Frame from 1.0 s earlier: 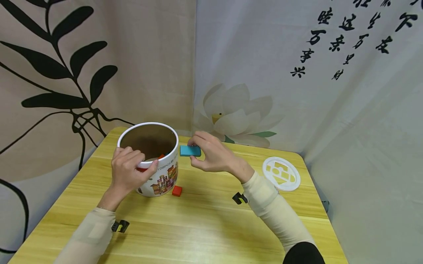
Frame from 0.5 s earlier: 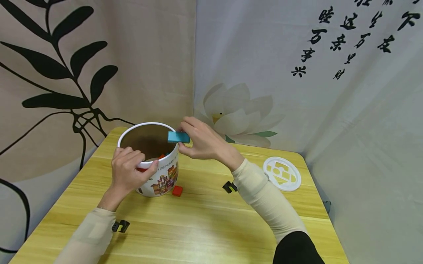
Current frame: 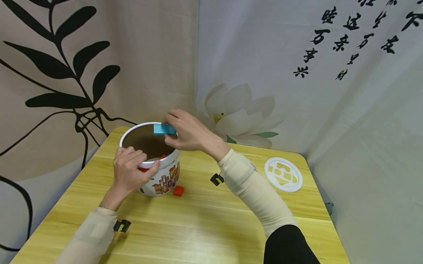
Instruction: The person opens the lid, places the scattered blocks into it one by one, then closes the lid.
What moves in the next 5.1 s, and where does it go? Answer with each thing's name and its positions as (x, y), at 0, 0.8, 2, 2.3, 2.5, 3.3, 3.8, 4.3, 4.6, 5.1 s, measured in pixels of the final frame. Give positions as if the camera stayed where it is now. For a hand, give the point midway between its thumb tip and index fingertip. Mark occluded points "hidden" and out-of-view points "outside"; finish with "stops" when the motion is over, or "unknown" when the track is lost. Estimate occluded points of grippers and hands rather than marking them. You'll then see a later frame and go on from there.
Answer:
small red block: (178, 191) (178, 191) (178, 191) (178, 191) (178, 191) (178, 191) (178, 191) (178, 191) (179, 191) (186, 182)
right hand: (163, 131) (146, 134) (161, 143) (175, 149) (182, 157) (176, 184) (174, 190) (175, 192) (177, 192) (184, 184)

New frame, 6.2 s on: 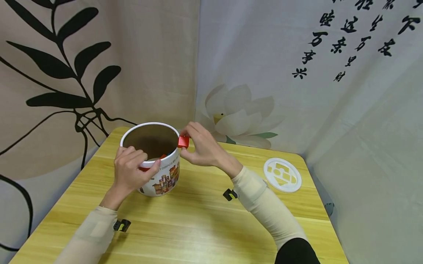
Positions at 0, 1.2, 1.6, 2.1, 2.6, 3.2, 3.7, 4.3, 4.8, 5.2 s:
small red block: (183, 142) (150, 128) hidden hidden hidden hidden hidden hidden hidden hidden
white shape-sorter lid: (282, 175) (282, 175) (282, 175) (282, 175) (282, 175) (282, 175) (282, 175) (280, 173) (279, 175) (271, 170)
right hand: (180, 143) (147, 129) (141, 129) (146, 132) (181, 143) (227, 165) (259, 176) (265, 182) (267, 184) (261, 180)

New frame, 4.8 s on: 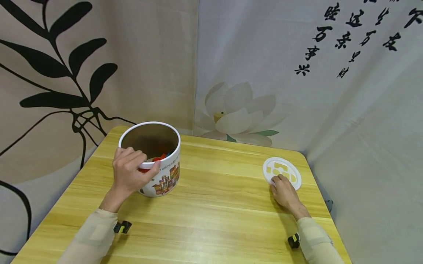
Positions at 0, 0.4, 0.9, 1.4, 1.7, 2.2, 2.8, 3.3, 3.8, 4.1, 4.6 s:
white shape-sorter lid: (282, 175) (274, 170) (241, 149) (213, 136) (200, 131) (180, 131) (157, 138) (153, 140) stops
left hand: (146, 166) (146, 165) (145, 165) (145, 166) (146, 166) (143, 154) (127, 135) (126, 139) (127, 141) stops
right hand: (269, 183) (263, 179) (237, 163) (209, 152) (195, 148) (176, 147) (159, 155) (160, 157) (165, 139) stops

